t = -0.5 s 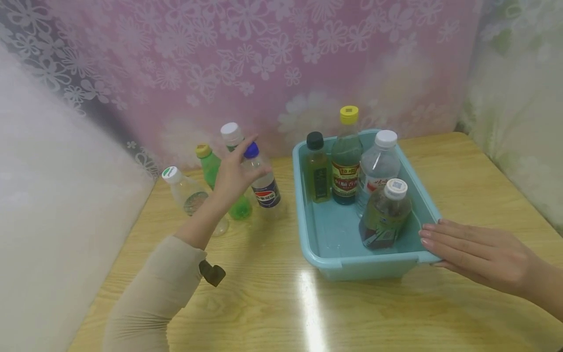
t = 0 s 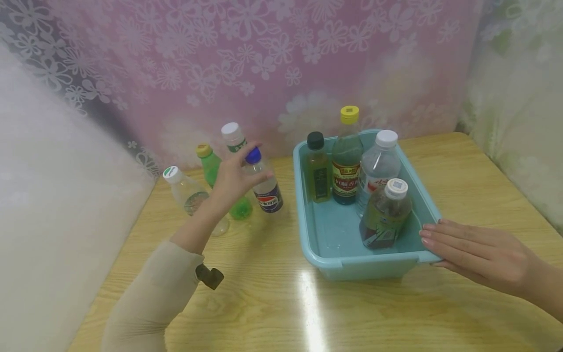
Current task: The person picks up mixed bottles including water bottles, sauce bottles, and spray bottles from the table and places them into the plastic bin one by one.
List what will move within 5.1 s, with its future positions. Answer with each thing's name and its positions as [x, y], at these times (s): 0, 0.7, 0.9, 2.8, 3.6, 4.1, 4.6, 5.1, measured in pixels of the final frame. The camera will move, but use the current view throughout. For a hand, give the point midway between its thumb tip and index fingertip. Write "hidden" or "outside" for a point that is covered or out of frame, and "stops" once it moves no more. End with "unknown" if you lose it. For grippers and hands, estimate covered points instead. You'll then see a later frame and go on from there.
Pepsi bottle with blue cap: [266, 186] [269, 188] [268, 188] [286, 158] [349, 202] [378, 215] [405, 223] [408, 227]
left hand: [274, 158] [276, 163] [275, 162] [265, 136] [344, 179] [387, 198] [429, 205] [435, 214]
right hand: [435, 254] [437, 251] [442, 254] [443, 247] [441, 248] [441, 249] [447, 248] [458, 236]

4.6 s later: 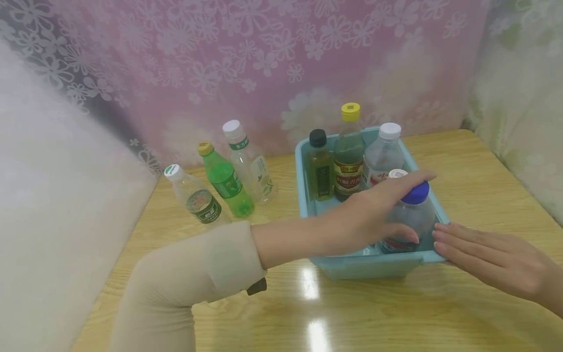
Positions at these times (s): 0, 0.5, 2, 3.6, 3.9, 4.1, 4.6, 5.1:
left hand: [433, 205] [440, 214] [357, 186] [192, 143] [177, 145] [176, 152] [185, 164] [192, 169]
right hand: [452, 248] [463, 236] [469, 230] unknown

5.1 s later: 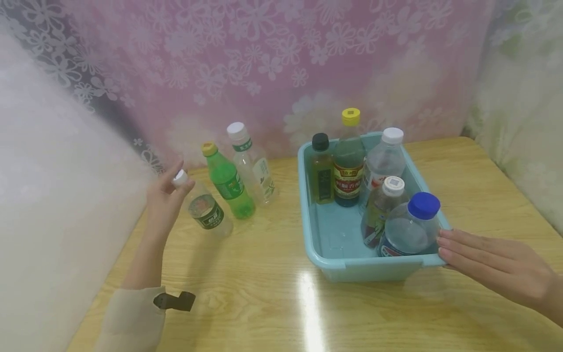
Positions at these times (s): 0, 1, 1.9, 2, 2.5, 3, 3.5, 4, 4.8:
clear water bottle with dark green label: [203, 205] [230, 214] [249, 193] [249, 188] [250, 163] [263, 145] [294, 147] [316, 160] [328, 188]
left hand: [196, 169] [226, 179] [238, 158] [235, 154] [225, 126] [229, 105] [271, 107] [318, 117] [346, 156]

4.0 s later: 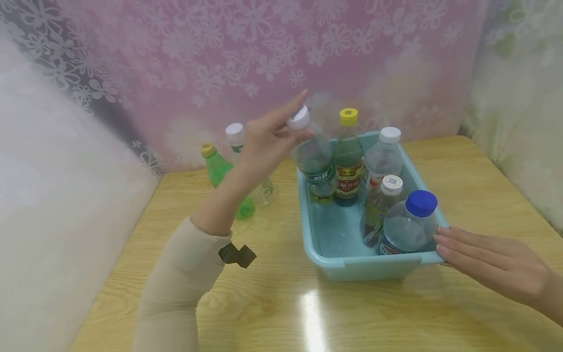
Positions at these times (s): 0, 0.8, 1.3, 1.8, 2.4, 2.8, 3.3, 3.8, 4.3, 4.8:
clear water bottle with dark green label: [314, 159] [327, 188] [326, 185] stops
left hand: [316, 117] [344, 155] [343, 149] [329, 142] [294, 134] [268, 131] [238, 132] [223, 134] [226, 144] [227, 146]

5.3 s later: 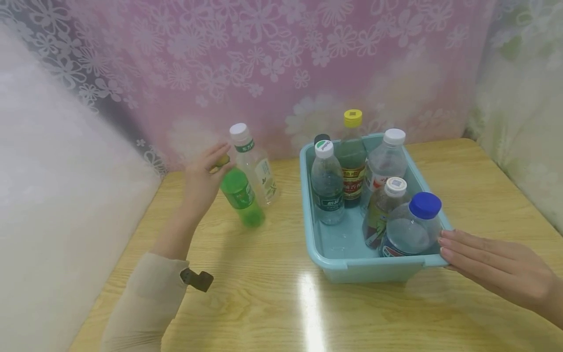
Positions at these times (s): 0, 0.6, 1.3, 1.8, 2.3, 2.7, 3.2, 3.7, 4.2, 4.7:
green Sprite bottle with yellow cap: [240, 192] [253, 192] [260, 180] [256, 169] [286, 171] [321, 183] [345, 190] [350, 202] stops
left hand: [239, 156] [250, 156] [249, 146] [235, 139] [257, 139] [312, 144] [359, 156] [367, 171] [374, 171] [372, 164]

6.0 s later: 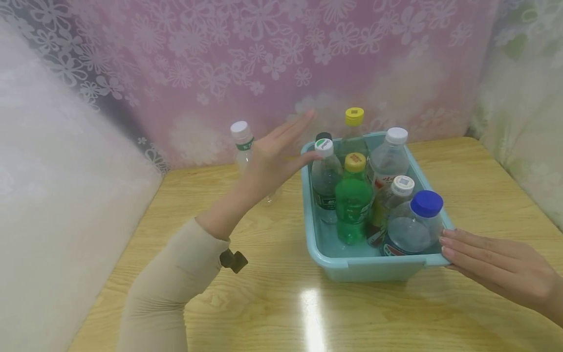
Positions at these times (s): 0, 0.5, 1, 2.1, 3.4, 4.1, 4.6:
clear tea bottle with white cap and green neck band: [249, 159] [249, 159] [249, 159] [258, 164] [272, 188] [267, 189] [253, 181]
left hand: [323, 138] [275, 110] [254, 112] [256, 128] [268, 149] [257, 143] [224, 129]

